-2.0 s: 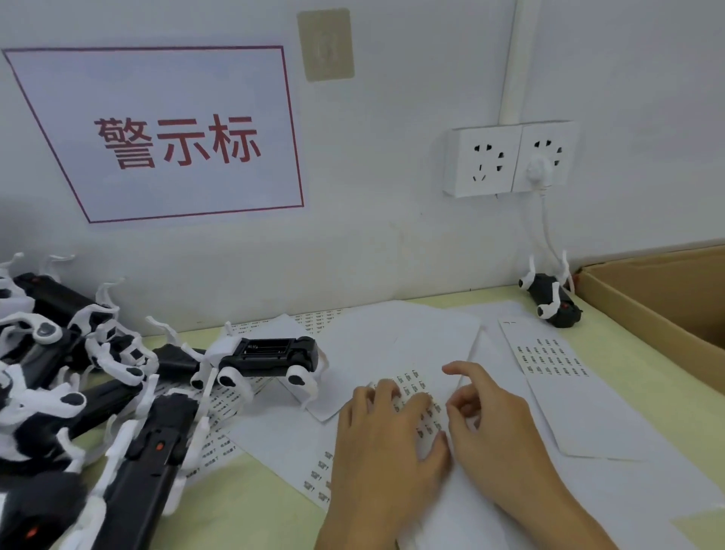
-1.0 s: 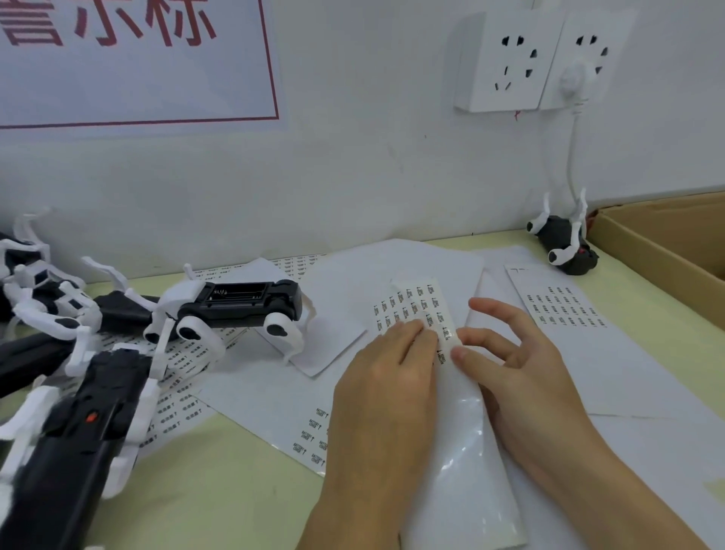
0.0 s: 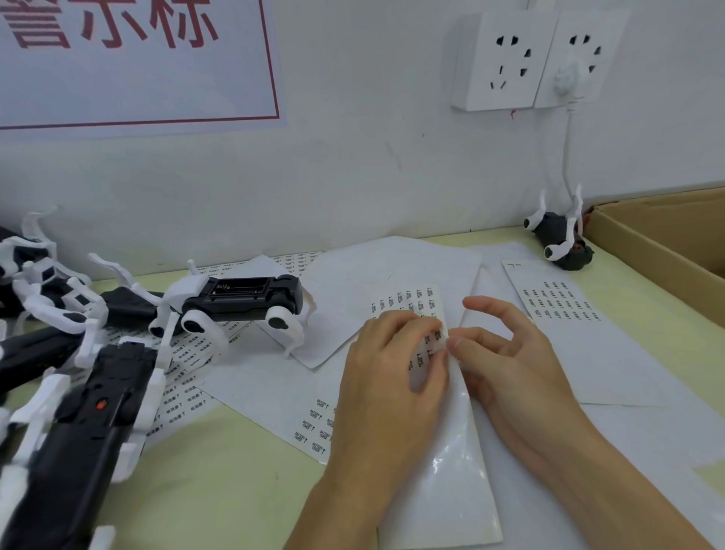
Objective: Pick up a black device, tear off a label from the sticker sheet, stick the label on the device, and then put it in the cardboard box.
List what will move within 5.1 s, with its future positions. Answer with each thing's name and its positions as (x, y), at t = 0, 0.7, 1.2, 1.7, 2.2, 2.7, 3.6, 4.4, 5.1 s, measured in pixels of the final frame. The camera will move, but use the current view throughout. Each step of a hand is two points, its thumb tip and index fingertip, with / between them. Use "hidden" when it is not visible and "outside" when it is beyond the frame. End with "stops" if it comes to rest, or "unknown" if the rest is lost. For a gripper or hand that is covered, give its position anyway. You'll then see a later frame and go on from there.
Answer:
white sticker sheet with small labels: (442, 414) (440, 415) (440, 418) (439, 420) (436, 411) (428, 390) (441, 384) stops
left hand: (444, 344)/(444, 328) (428, 342)/(431, 348) (417, 350)/(419, 369) (427, 342)/(432, 346) (429, 339)/(434, 343) (400, 316)/(364, 287) (424, 338)/(430, 341) (424, 341)/(431, 346) (423, 338)/(434, 347)
right hand: (447, 343)/(456, 302) (440, 339)/(469, 319) (437, 348)/(468, 336) (437, 340)/(473, 331) (438, 340)/(473, 321) (457, 324)/(478, 297) (433, 335)/(484, 308) (436, 347)/(487, 312) (433, 341)/(477, 309)

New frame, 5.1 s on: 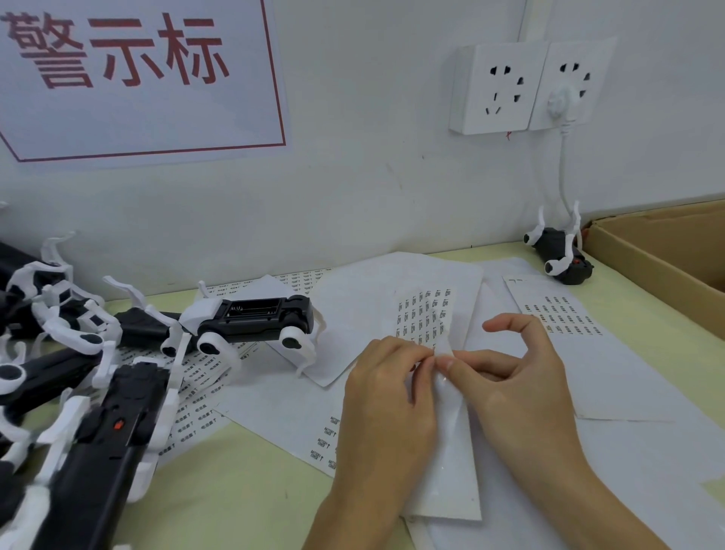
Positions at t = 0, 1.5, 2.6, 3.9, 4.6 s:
white sticker sheet with small labels: (444, 399) (445, 408) (447, 410) (462, 343) (462, 343)
left hand: (426, 356)/(438, 363) (432, 364)/(433, 370) (430, 351)/(436, 360) (405, 341)/(419, 340) (419, 344)/(432, 350)
right hand: (436, 358)/(479, 326) (439, 365)/(479, 335) (444, 355)/(475, 327) (423, 370)/(400, 337) (440, 354)/(429, 348)

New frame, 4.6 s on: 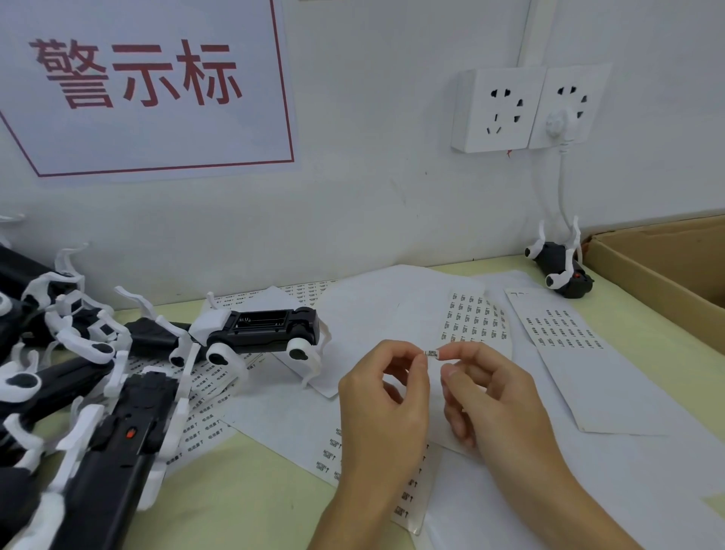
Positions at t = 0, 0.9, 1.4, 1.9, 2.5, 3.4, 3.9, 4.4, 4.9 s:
black robot dog device with white legs: (261, 330) (261, 330) (261, 330) (261, 330) (261, 330) (284, 318) (366, 358) (379, 357) (378, 360)
left hand: (423, 356)/(436, 362) (422, 358)/(438, 366) (429, 356)/(440, 362) (410, 350)/(420, 357) (410, 353)/(428, 340) (320, 307)/(283, 294) (403, 329)/(361, 289) (409, 348)/(384, 291) (409, 349)/(386, 291)
right hand: (443, 366)/(433, 360) (431, 366)/(427, 377) (437, 363)/(424, 348) (439, 361)/(422, 351) (450, 353)/(445, 363) (455, 348)/(449, 358) (431, 275)/(434, 288) (389, 308)/(387, 320) (380, 317)/(382, 329)

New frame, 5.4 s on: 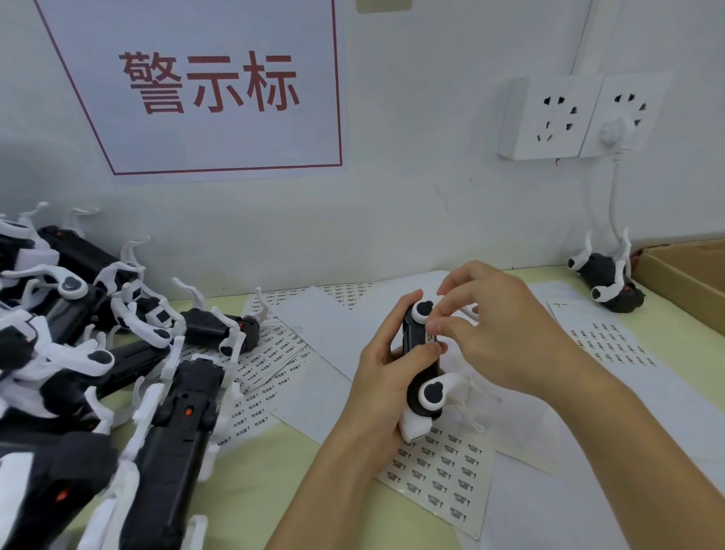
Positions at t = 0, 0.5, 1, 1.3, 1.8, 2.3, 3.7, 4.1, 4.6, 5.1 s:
black robot dog device with white legs: (423, 361) (422, 359) (416, 356) (415, 356) (414, 356) (418, 360) (419, 361) (422, 363) (422, 362) (435, 314)
left hand: (446, 350)/(432, 293) (441, 347)/(430, 295) (436, 341)/(426, 292) (434, 341)/(425, 293) (433, 343)/(425, 294) (437, 346)/(428, 293) (424, 346)/(432, 295) (427, 347)/(433, 294) (419, 347)/(427, 287) (398, 320)/(404, 304)
right hand: (423, 319)/(424, 331) (421, 320)/(423, 330) (422, 321)/(418, 329) (421, 323)/(418, 331) (417, 321)/(418, 325) (423, 314)/(432, 284) (426, 339)/(417, 317) (427, 334)/(420, 317) (419, 331)/(420, 312) (449, 287)/(454, 267)

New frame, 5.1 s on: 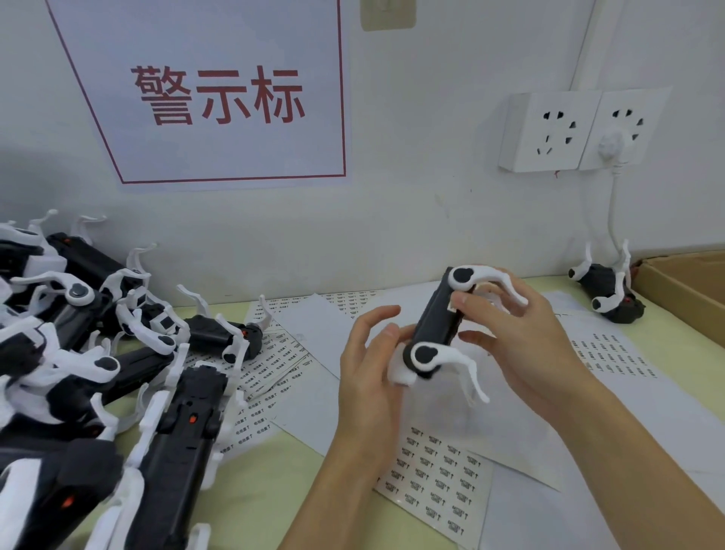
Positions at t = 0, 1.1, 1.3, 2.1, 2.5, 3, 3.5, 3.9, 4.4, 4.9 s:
black robot dog device with white legs: (437, 323) (402, 313) (399, 311) (404, 315) (403, 312) (418, 309) (473, 335) (668, 364) outside outside
left hand: (400, 329)/(406, 313) (359, 318)/(355, 287) (353, 316)/(341, 284) (355, 316)/(356, 295) (354, 314)/(351, 304) (356, 312)/(349, 296) (394, 319)/(405, 302) (465, 383)/(499, 386) outside outside
right hand: (451, 297)/(455, 277) (448, 304)/(446, 292) (446, 298)/(443, 284) (468, 293)/(433, 288) (471, 286)/(438, 280) (459, 298)/(445, 285) (497, 331)/(474, 336) outside/(646, 368) outside outside

